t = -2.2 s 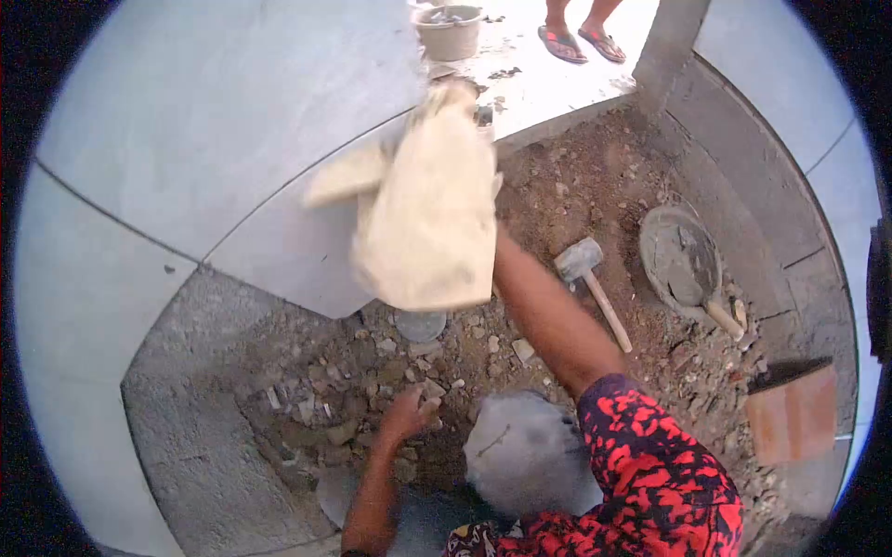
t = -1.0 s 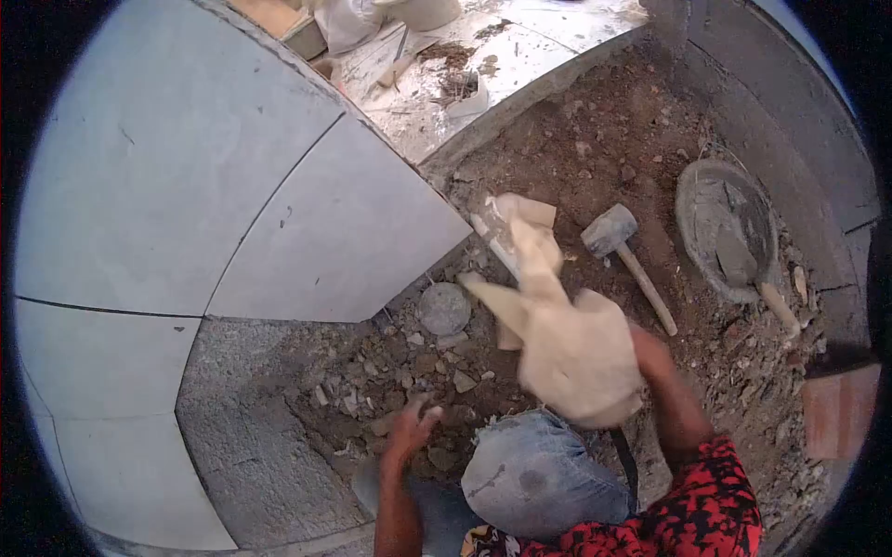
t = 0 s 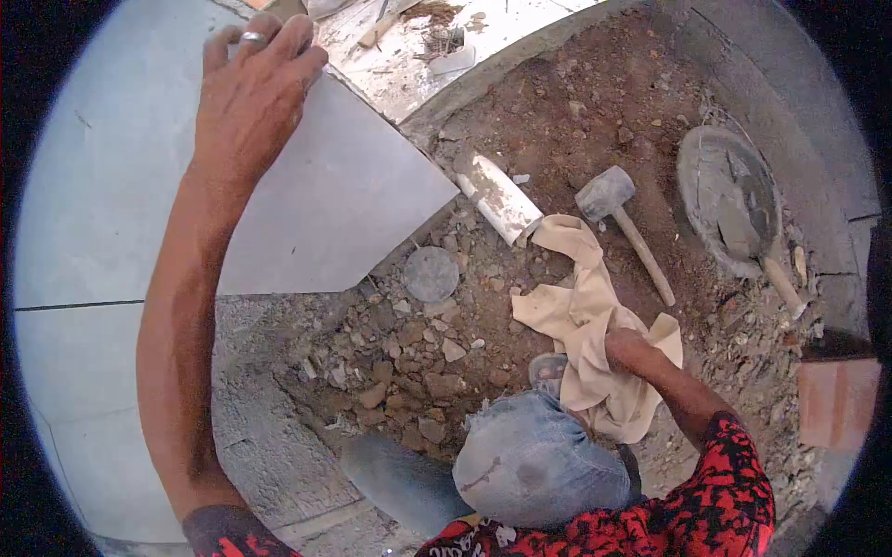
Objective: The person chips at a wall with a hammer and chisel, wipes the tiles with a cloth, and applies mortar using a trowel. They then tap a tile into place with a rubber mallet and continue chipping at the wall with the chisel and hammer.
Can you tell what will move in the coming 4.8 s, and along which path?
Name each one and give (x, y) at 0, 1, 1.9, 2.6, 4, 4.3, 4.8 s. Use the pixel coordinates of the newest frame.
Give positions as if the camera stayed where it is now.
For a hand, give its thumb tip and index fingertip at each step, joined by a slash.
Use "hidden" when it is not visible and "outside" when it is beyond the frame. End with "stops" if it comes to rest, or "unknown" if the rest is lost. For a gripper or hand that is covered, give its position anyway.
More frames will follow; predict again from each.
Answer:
beige cloth: (596, 341) (557, 318) stops
rubber mallet: (617, 212) (617, 210) (601, 111) (588, 110) (600, 127) (680, 174) (642, 254)
left hand: (291, 68)/(313, 51) (278, 77)/(293, 76) (283, 67)/(295, 68) (283, 71)/(296, 73) (303, 63)/(291, 76) (294, 67)/(310, 65) (265, 329)/(258, 322)
right hand: (616, 363)/(615, 355) (628, 245)/(638, 230) (557, 100)/(554, 98) (531, 106)/(530, 106) (523, 118)/(525, 114) (616, 195)/(614, 185) (643, 297)/(664, 281)

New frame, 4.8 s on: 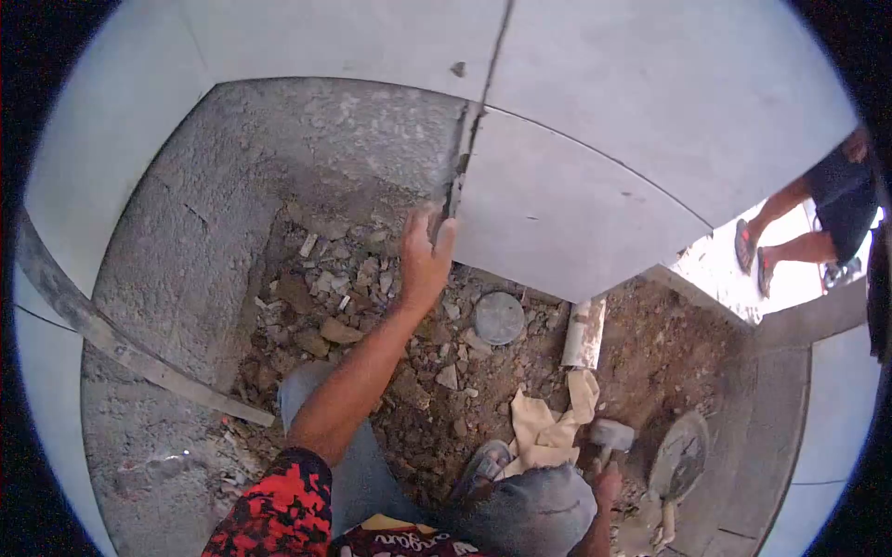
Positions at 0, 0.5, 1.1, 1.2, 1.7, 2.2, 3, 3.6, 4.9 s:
rubber mallet: (609, 443) (568, 435) stops
left hand: (453, 222)/(446, 206) (462, 301)/(458, 284) (464, 308)/(462, 295) (467, 312)/(462, 299) (489, 331)/(484, 316) (721, 260)/(730, 250) (723, 235)/(722, 234) (727, 264)/(731, 264) (547, 325)/(548, 325)
right hand: (593, 466)/(609, 467) (605, 237)/(648, 210) (694, 238)/(705, 234) (699, 239)/(706, 233) (704, 241)/(708, 234) (707, 260)/(719, 247) (556, 314)/(554, 315) (562, 311)/(551, 316) (535, 515)/(544, 499)

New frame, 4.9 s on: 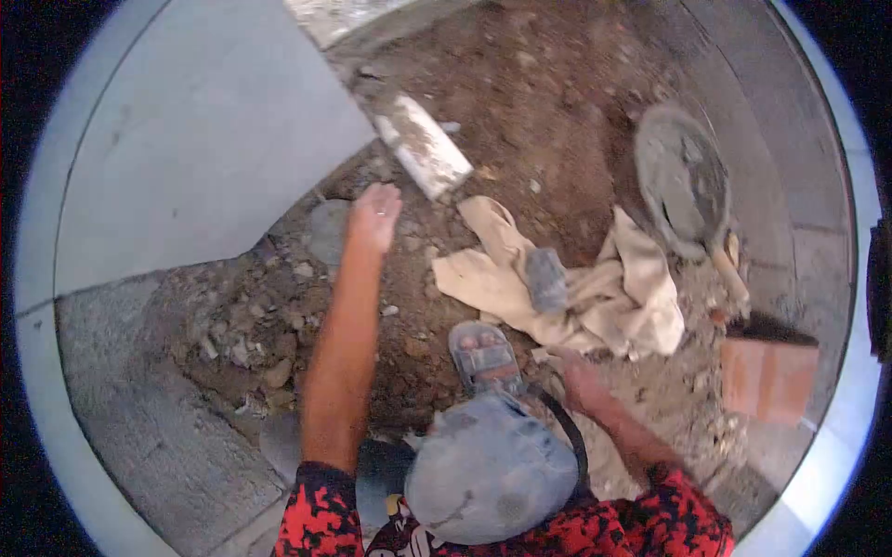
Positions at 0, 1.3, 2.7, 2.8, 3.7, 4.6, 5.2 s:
left hand: (369, 191)/(378, 184) (375, 158)/(383, 158) (271, 239)/(270, 236) (275, 236)/(275, 233) (278, 231)/(281, 236) (285, 235)/(287, 239) (270, 328)/(268, 320)
right hand: (554, 377)/(550, 352) (526, 301)/(522, 291) (437, 309)/(433, 296) (426, 297)/(422, 284) outside outside (474, 321)/(467, 304)

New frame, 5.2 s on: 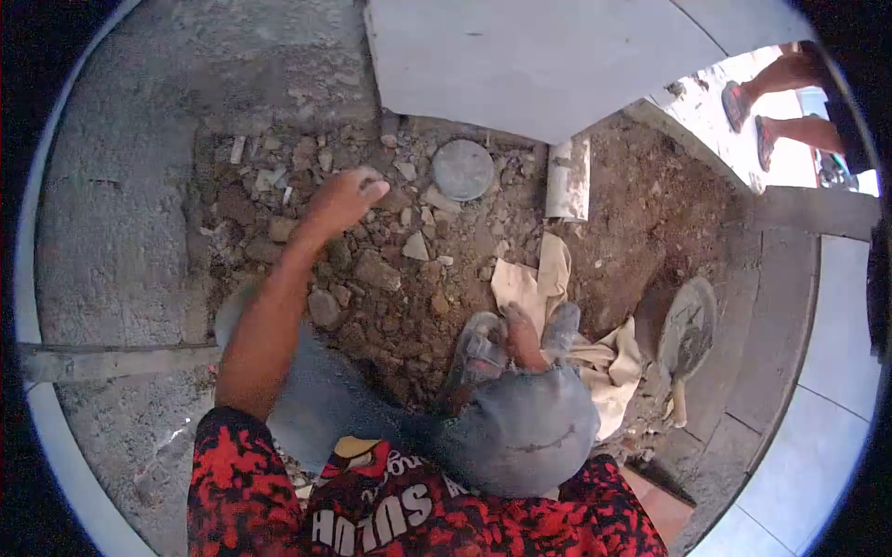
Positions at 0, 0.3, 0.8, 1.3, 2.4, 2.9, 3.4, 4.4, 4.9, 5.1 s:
left hand: (384, 184)/(374, 176) (393, 201)/(380, 191) (371, 227)/(364, 202) (369, 228)/(362, 203) (378, 241)/(369, 217) (378, 243)/(372, 217) (380, 244)/(369, 217) (394, 236)/(387, 213) (386, 227)/(376, 218) (393, 228)/(399, 207)
right hand: (502, 319)/(505, 303) (483, 258)/(488, 244) (474, 249)/(480, 236) (480, 294)/(486, 290) (488, 142)/(486, 139) (690, 100)/(694, 95) (729, 71)/(731, 69) (702, 76)/(723, 68) (499, 290)/(504, 272) (486, 350)/(488, 333)

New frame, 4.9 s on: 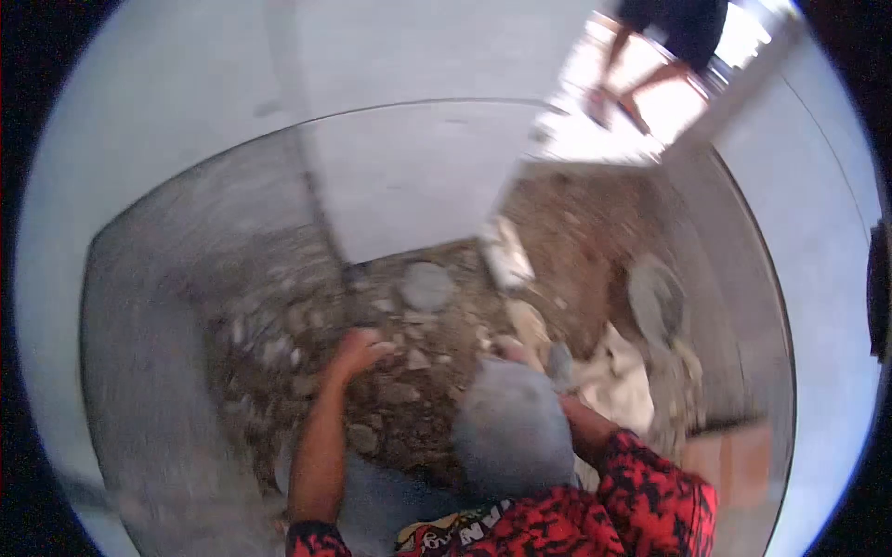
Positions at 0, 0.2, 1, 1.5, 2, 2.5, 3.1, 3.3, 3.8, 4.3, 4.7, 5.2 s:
tile with reddish-brown back: (728, 464) (728, 464) (728, 464) (728, 464) (728, 464) (728, 464) (731, 467) (722, 468) (716, 511) (710, 489) (510, 478) (374, 421)
left hand: (390, 348)/(379, 345) (394, 348)/(391, 331) (446, 519)/(423, 499) (355, 532)/(352, 530) outside (693, 532)/(675, 534) (670, 532)/(653, 535) (689, 524)/(674, 528) outside outside outside (252, 468)/(283, 464)
right hand: (492, 358)/(489, 345) (504, 407)/(500, 394) (646, 516)/(643, 509) outside (719, 533)/(712, 528) (765, 469)/(771, 455) (759, 450)/(768, 437) (747, 474)/(750, 464) (745, 508)/(740, 505) (792, 514)/(786, 505) (664, 544)/(647, 495) (400, 444)/(405, 432)

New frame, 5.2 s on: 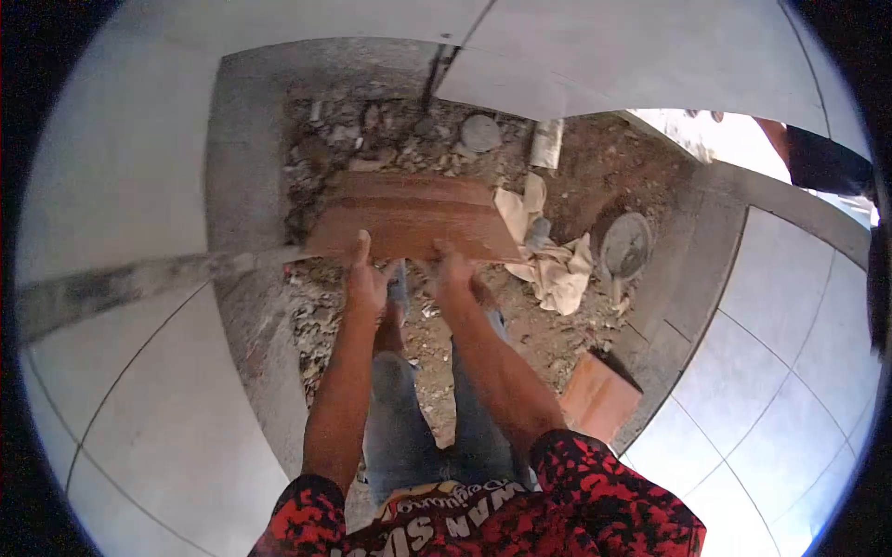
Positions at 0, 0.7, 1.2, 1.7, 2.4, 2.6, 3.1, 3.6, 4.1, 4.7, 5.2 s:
beige cloth: (555, 265) (555, 265) (542, 253) (585, 240) (537, 189) stops
tile with reddish-brown back: (414, 219) (346, 210) (334, 216) (336, 196) (343, 208) (345, 206) stops
metal hammer with wooden handle: hidden hidden hidden (530, 238) (518, 219) (514, 215) (507, 188) (397, 129) (380, 152) (395, 112) (377, 131)
left hand: (363, 239)/(364, 235) (322, 235)/(313, 217) (290, 220)/(279, 216) (309, 202)/(297, 197) (307, 213)/(307, 208) (306, 215)/(305, 208) (311, 207)/(304, 199) (308, 199)/(306, 192) (310, 206)/(305, 200) stops
right hand: (438, 244)/(439, 237) (553, 248)/(554, 245) (555, 271)/(569, 263) (635, 260)/(641, 258) (514, 262)/(520, 247) (520, 266)/(526, 250) (509, 237)/(513, 220) (434, 150)/(444, 132) (423, 150)/(428, 128) (421, 137)/(430, 119) (413, 143)/(425, 126)

